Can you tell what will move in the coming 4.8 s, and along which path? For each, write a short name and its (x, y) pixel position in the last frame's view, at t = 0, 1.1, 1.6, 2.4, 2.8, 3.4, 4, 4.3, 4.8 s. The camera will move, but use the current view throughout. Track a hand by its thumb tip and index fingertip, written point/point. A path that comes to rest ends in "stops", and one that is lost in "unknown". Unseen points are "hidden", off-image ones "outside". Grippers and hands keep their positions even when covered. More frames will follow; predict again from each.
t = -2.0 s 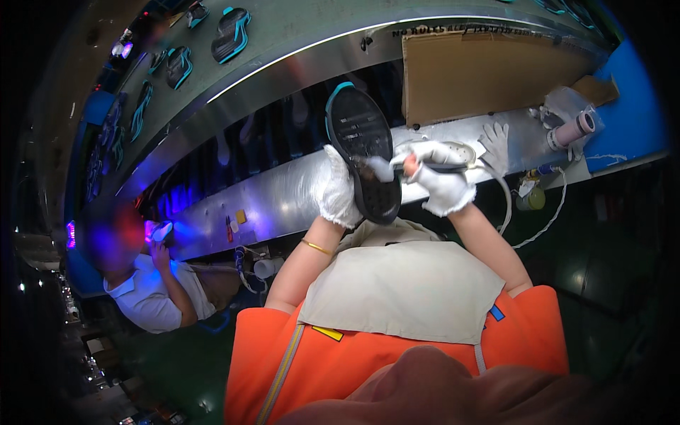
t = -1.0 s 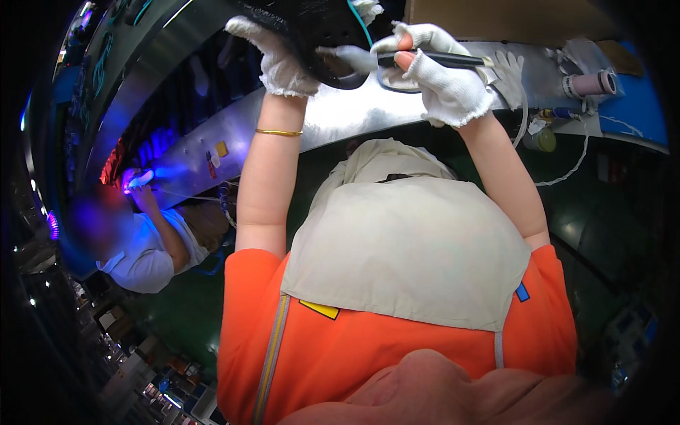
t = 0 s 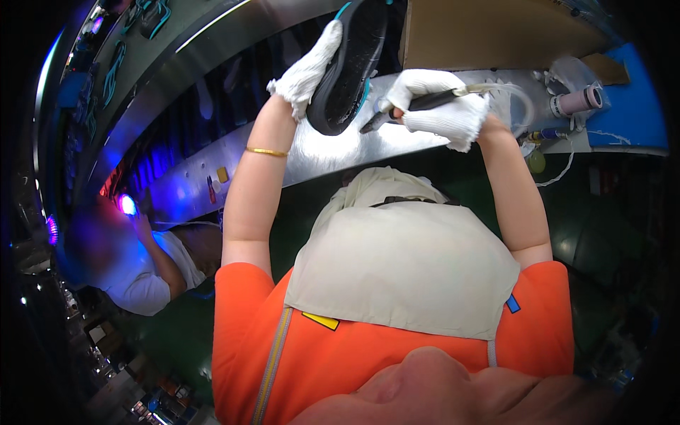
black glue brush with feed tube: (423, 103) (434, 81) (419, 112) (435, 94) (433, 103) (455, 100) (453, 106) (450, 102) (465, 100)
black shoe sole with teal trim: (348, 64) (375, 99) (369, 84) (367, 52) (361, 51) (375, 52) (405, 57) (400, 85) (399, 60)
left hand: (332, 26)/(362, 37) (330, 70)/(380, 63) (317, 55)/(383, 51) (303, 38)/(375, 20) (307, 27)/(391, 15) (328, 21)/(393, 25) (378, 23)/(406, 41) (407, 48)/(416, 61) (367, 36)/(417, 48)
right hand: (407, 118)/(400, 108) (415, 85)/(419, 74) (405, 109)/(405, 99) (414, 92)/(411, 81) (407, 106)/(405, 93) (446, 106)/(435, 93) (433, 121)/(429, 110) (433, 122)/(421, 113) (446, 106)/(439, 97)

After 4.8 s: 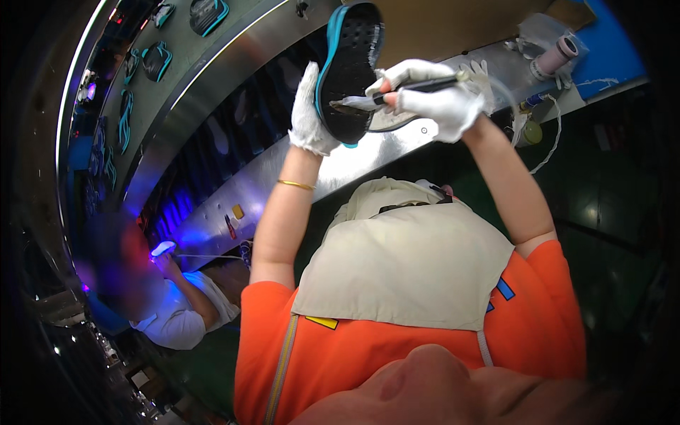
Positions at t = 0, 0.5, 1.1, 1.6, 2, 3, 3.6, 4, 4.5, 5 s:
black glue brush with feed tube: (409, 91) (403, 107) (428, 46) (422, 82) (464, 43) (453, 80) (388, 81) (381, 110) (384, 158) (387, 137)
black shoe sole with teal trim: (351, 74) (350, 85) (362, 88) (350, 75) outside outside hidden hidden hidden hidden
black shoe sole with teal trim: (208, 15) (208, 15) (208, 15) (208, 15) (208, 15) (193, 27) (353, 128) (348, 136) (345, 150) (321, 123)
left hand: (311, 64)/(359, 59) (314, 88)/(346, 73) (321, 88)/(365, 71) (312, 74)/(351, 59) outside (190, 31)/(181, 25) (284, 112)/(333, 81) (285, 123)/(328, 101) (290, 122)/(336, 109) (274, 133)/(328, 101)
right hand: (392, 104)/(384, 98) (379, 110)/(376, 105) (403, 45)/(400, 39) (409, 83)/(402, 78) (448, 56)/(453, 37) (434, 83)/(435, 69) (366, 91)/(366, 74) (355, 121)/(353, 106) (371, 162)/(368, 152) (368, 148)/(369, 140)

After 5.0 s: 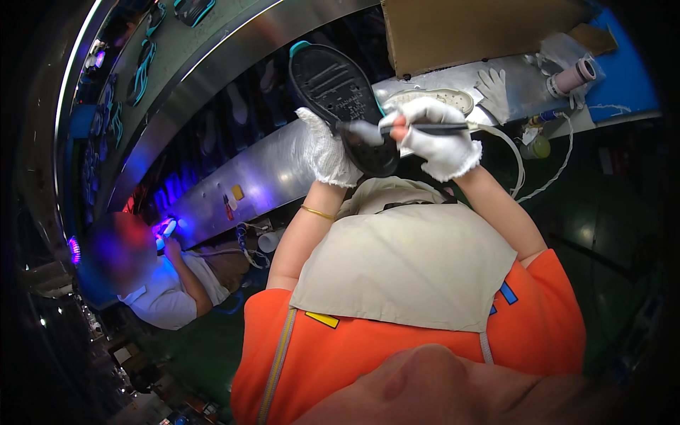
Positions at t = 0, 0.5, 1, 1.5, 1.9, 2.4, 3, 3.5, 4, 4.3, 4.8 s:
black glue brush with feed tube: (414, 130) (394, 123) (398, 116) (392, 119) (394, 105) (403, 88) (410, 93) (392, 108) (408, 95) (400, 117) (404, 115)
black shoe sole with teal trim: (343, 108) (297, 85) (323, 72) (337, 88) (337, 93) (296, 105) (358, 107) (340, 96) (341, 71) (327, 64) (332, 56)
left hand: (296, 112)/(356, 86) (247, 112)/(326, 51) (269, 87)/(346, 59) (321, 56)/(345, 64) (327, 59)/(345, 65) (252, 84)/(301, 59) (304, 88)/(349, 70) (288, 83)/(342, 62) (287, 89)/(342, 56) (282, 85)/(338, 51) (286, 68)/(347, 43)
right hand: (394, 138)/(396, 130) (374, 125)/(376, 116) (382, 137)/(378, 126) (374, 136)/(370, 129) (378, 124)/(373, 118) (392, 99)/(387, 84) (382, 103)/(382, 90) (374, 115)/(372, 101) (388, 102)/(386, 90) (380, 123)/(380, 114) (383, 127)/(382, 119)

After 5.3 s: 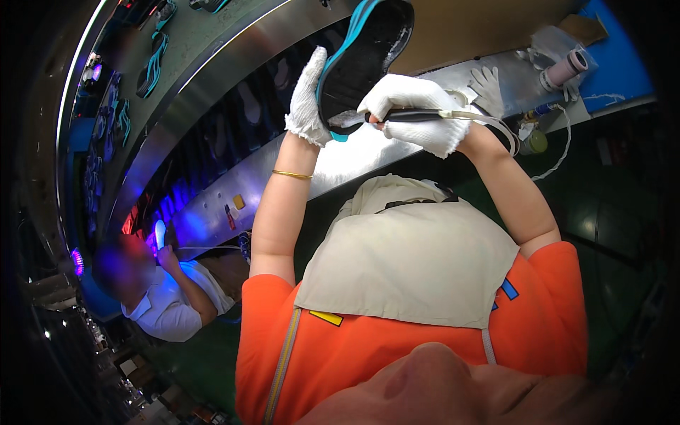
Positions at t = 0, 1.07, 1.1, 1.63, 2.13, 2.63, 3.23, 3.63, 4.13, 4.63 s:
black glue brush with feed tube: (398, 115) (442, 102) (443, 99) (416, 105) (410, 87) (412, 115) (483, 66) (481, 82) (442, 66) (447, 68)
black shoe sole with teal trim: (361, 64) (376, 94) (372, 88) (362, 89) (369, 94) (357, 85) (330, 22) outside stops
black shoe sole with teal trim: (152, 66) (152, 66) (152, 66) (152, 66) (152, 66) (152, 66) (152, 66) (152, 66) (152, 66) (185, 13)
left hand: (318, 52)/(362, 51) (348, 63)/(378, 78) (341, 65)/(376, 75) (322, 90)/(354, 77) (336, 91)/(373, 78) (325, 82)/(368, 78) (288, 12)/(355, 3) outside (207, 16)/outside (225, 48)/(222, 30)
right hand: (388, 132)/(380, 120) (428, 125)/(420, 117) (424, 121)/(417, 113) (393, 108)/(389, 103) (384, 84)/(382, 78) (395, 123)/(390, 111) (466, 71)/(465, 56) (461, 85)/(465, 70) (420, 73)/(421, 55) (427, 76)/(428, 63)

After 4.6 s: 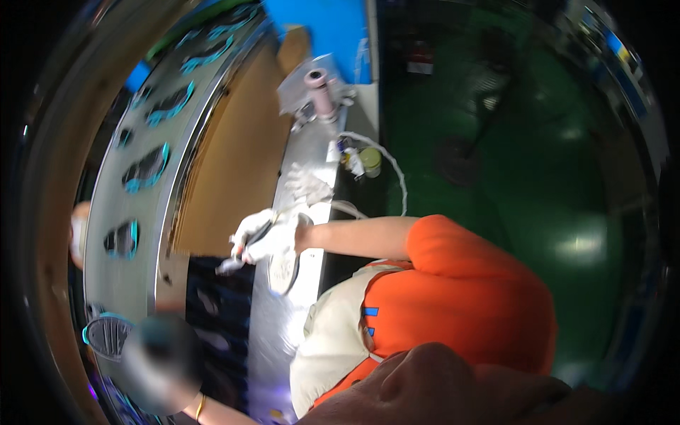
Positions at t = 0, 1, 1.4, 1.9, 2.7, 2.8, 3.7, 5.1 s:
black glue brush with feed tube: (252, 242) (253, 289) (271, 298) (276, 293) (264, 261) (265, 267) (262, 271) (254, 270)
black shoe sole with teal trim: (127, 342) (264, 306) (263, 311) (249, 306) (219, 303) (218, 304) (240, 287) (255, 292)
left hand: (162, 342)/(149, 331) (226, 324)/(227, 294) (217, 320)/(239, 290) (225, 328)/(244, 295) (209, 339)/(209, 273) (207, 342)/(210, 276) (210, 279)/(223, 266) (224, 314)/(230, 283)
right hand: (249, 260)/(242, 254) (249, 300)/(244, 297) (271, 309)/(265, 306) (273, 308)/(268, 304) (257, 276)/(256, 271) (263, 281)/(258, 275) (266, 289)/(262, 288) (252, 286)/(245, 283)

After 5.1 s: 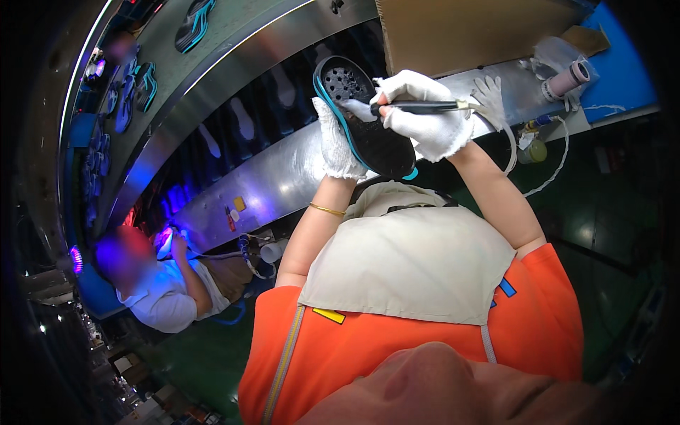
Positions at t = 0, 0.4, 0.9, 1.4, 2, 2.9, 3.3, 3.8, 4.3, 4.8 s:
black glue brush with feed tube: (409, 107) (401, 122) (407, 112) (403, 131) (410, 143) (406, 122) (434, 117) (411, 135) (411, 106) (398, 101)
black shoe sole with teal trim: (364, 117) (348, 111) (339, 86) (324, 81) (336, 72) (368, 115) (369, 115) (343, 96) (352, 103) (360, 102)
left hand: (312, 102)/(356, 84) (292, 99)/(354, 79) (287, 105)/(347, 72) (278, 101)/(337, 64) (290, 73)/(352, 58) (369, 81)/(384, 102) (354, 80)/(378, 98) (307, 97)/(353, 83) (319, 103)/(349, 87) (328, 104)/(365, 87)
right hand: (386, 115)/(384, 105) (380, 128)/(379, 119) (387, 118)/(388, 111) (383, 143)/(383, 135) (392, 162)/(389, 152) (401, 142)/(394, 133) (428, 141)/(421, 130) (388, 144)/(388, 142) (384, 110)/(385, 103) (372, 100)/(374, 93)

